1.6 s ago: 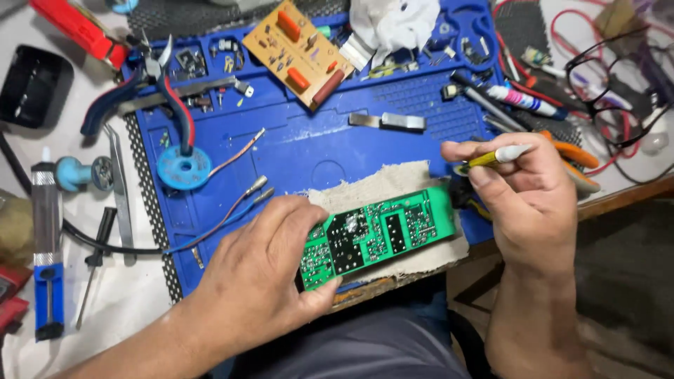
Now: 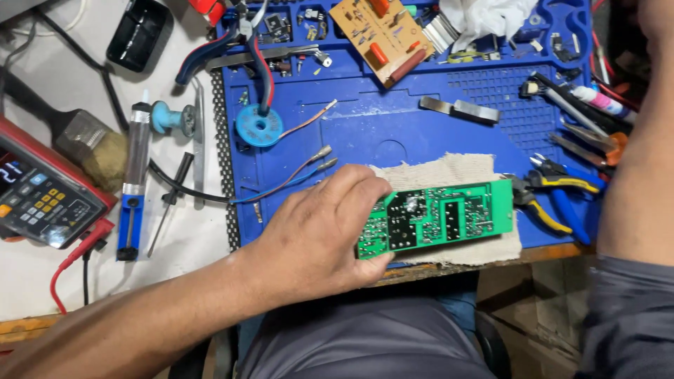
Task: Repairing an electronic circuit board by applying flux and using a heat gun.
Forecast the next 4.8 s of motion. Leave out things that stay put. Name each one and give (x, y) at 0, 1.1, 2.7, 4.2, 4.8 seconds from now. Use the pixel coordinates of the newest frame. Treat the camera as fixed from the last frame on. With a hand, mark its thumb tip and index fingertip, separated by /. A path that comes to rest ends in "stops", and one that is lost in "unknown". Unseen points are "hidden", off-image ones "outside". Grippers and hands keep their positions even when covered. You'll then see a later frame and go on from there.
green circuit board: (432, 218) (404, 231) (399, 240) (411, 206) (404, 211)
left hand: (383, 261)/(386, 191) (363, 267)/(362, 202) (377, 262)/(357, 216) (363, 238)/(363, 174) (360, 245)/(362, 181)
right hand: (566, 0)/(586, 0) (627, 8)/(628, 12) unknown

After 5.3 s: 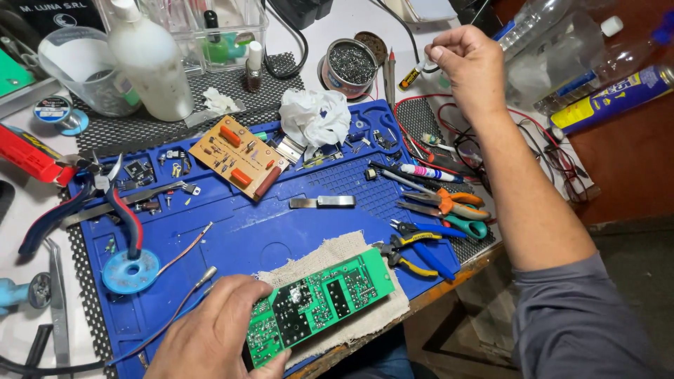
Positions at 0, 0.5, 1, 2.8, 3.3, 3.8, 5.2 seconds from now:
green circuit board: (318, 305) (319, 304) (320, 301) (316, 315) (315, 307) (314, 310) (309, 324)
small amber flux vial with white cap: (415, 74) (415, 72) (416, 70) hidden hidden hidden (124, 289)
left hand: (283, 359)/(267, 288) (283, 357)/(269, 288) (285, 356)/(270, 287) (278, 368)/(257, 300) (277, 365)/(259, 299) (277, 365)/(258, 300) (284, 371)/(258, 316)
right hand: (429, 50)/(433, 42) (426, 52)/(428, 43) (427, 61)/(427, 59) unknown

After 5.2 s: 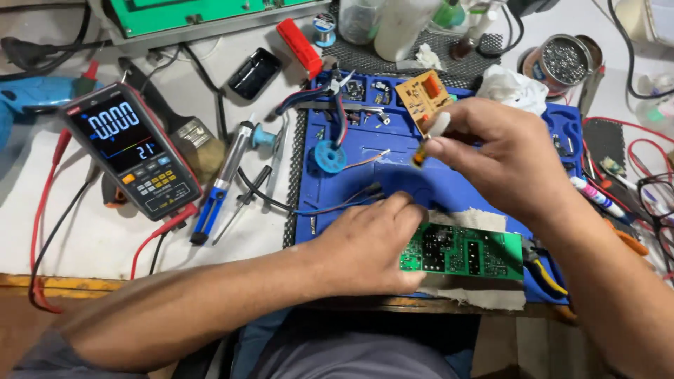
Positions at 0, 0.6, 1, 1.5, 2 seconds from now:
green circuit board: (459, 252) (456, 250) (446, 254) (447, 271) (452, 261)
small amber flux vial with white cap: (430, 140) (355, 122) (357, 136) stops
left hand: (422, 275)/(416, 228) (419, 276)/(417, 226) (408, 278)/(412, 225) (408, 268)/(406, 246) (420, 254)/(404, 255)
right hand: (428, 145)/(430, 138) (359, 141)/(362, 108) (391, 136)/(390, 95) outside outside

